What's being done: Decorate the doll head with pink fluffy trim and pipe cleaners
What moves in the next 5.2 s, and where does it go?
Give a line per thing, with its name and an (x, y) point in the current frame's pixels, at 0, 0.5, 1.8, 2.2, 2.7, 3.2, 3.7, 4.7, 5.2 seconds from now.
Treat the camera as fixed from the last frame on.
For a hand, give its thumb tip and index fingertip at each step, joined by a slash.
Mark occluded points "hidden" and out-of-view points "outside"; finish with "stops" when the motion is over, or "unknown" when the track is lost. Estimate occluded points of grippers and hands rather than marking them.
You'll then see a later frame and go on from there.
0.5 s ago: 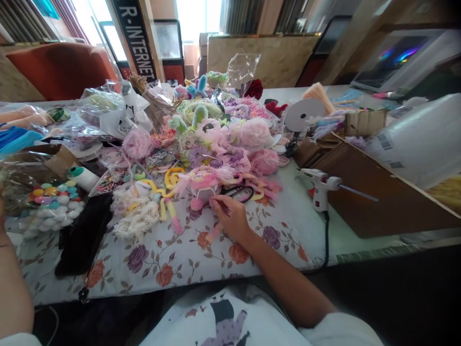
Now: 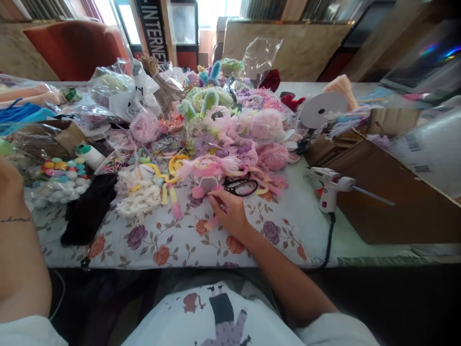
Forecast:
doll head with pink fluffy trim and pom-poms: (207, 176) (207, 176) (206, 176) (206, 176) (209, 179) (209, 180) (212, 179) (206, 185) (205, 185)
right hand: (212, 198)/(207, 196) (213, 200)/(209, 199) (218, 183)/(219, 171) (215, 184)/(218, 172) (216, 185)/(224, 181) (215, 185)/(226, 182) (217, 182)/(224, 179) (217, 183)/(219, 181) (218, 181)/(219, 182)

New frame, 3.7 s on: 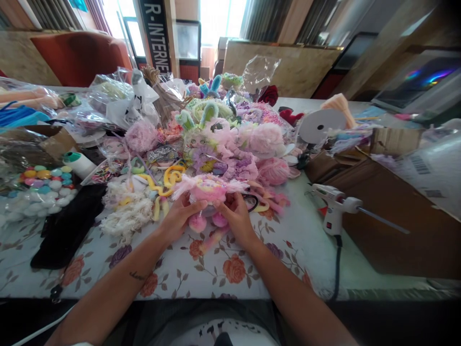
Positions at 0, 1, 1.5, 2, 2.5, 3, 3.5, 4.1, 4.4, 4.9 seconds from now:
doll head with pink fluffy trim and pom-poms: (208, 194) (201, 201) (201, 201) (177, 183) (180, 190) (192, 201) stops
short pink and yellow pipe cleaner: (213, 239) (213, 239) (213, 239) (210, 245) (209, 241) (218, 212) (254, 209) (205, 205) stops
left hand: (209, 203)/(210, 186) (199, 206)/(204, 196) (197, 195)/(201, 192) (170, 173)/(171, 174) (181, 179)/(182, 180) (201, 195)/(201, 195) (200, 198)/(197, 197) (202, 199)/(202, 201) stops
right hand: (214, 199)/(222, 195) (214, 201)/(216, 197) (215, 199)/(216, 199) (209, 239)/(207, 244) (204, 241)/(205, 245) (213, 211)/(215, 214) (248, 197)/(247, 200) (204, 212)/(199, 213) stops

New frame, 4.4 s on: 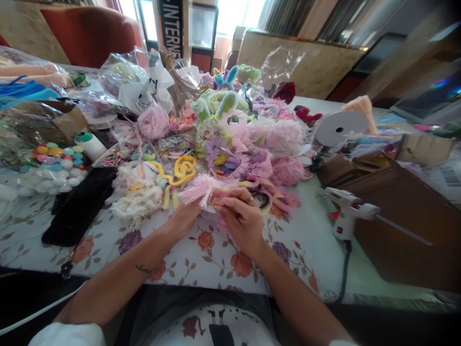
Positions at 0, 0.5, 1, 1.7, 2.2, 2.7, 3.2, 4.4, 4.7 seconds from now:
doll head with pink fluffy trim and pom-poms: (206, 194) (207, 194) (208, 191) (209, 190) (217, 191) (214, 192) (220, 193) stops
short pink and yellow pipe cleaner: (218, 198) (219, 197) (219, 196) (220, 196) (230, 190) (227, 192) (228, 193) (226, 195) (223, 192)
left hand: (217, 191)/(215, 196) (217, 188)/(216, 192) (213, 190)/(219, 185) (211, 187)/(219, 192) (214, 198)/(220, 187) (225, 195)/(230, 198) (217, 190)/(223, 188) (212, 188)/(222, 185) (211, 186)/(222, 184)
right hand: (219, 202)/(215, 205) (219, 204)/(217, 204) (220, 203)/(218, 202) (219, 203)/(218, 203) (228, 196)/(229, 197) (225, 201)/(223, 200) (233, 201)/(234, 196) (241, 199)/(243, 195) (238, 199)/(239, 196)

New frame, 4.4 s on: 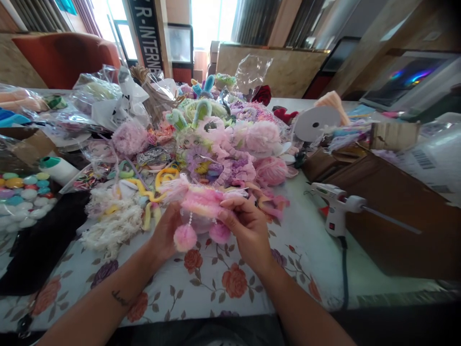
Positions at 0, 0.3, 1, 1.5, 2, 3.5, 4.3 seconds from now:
doll head with pink fluffy trim and pom-poms: (200, 207) (199, 204) (195, 204) (196, 207) (184, 202) (185, 214) (172, 198)
short pink and yellow pipe cleaner: (202, 208) (201, 204) (200, 206) (217, 213) (275, 204) hidden hidden
white hot glue gun: (337, 204) (337, 204) (337, 204) (337, 204) (337, 204) (230, 200) (236, 226)
left hand: (189, 201)/(202, 196) (189, 199)/(202, 194) (187, 201)/(196, 196) (191, 203)/(198, 195) (177, 193)/(183, 185) (199, 221)/(215, 209) (176, 189)/(177, 188)
right hand: (219, 210)/(221, 205) (218, 210)/(218, 207) (216, 208)/(218, 206) (221, 216)/(220, 220) (286, 211)/(286, 208) (207, 220)/(208, 241) (217, 240)/(207, 235)

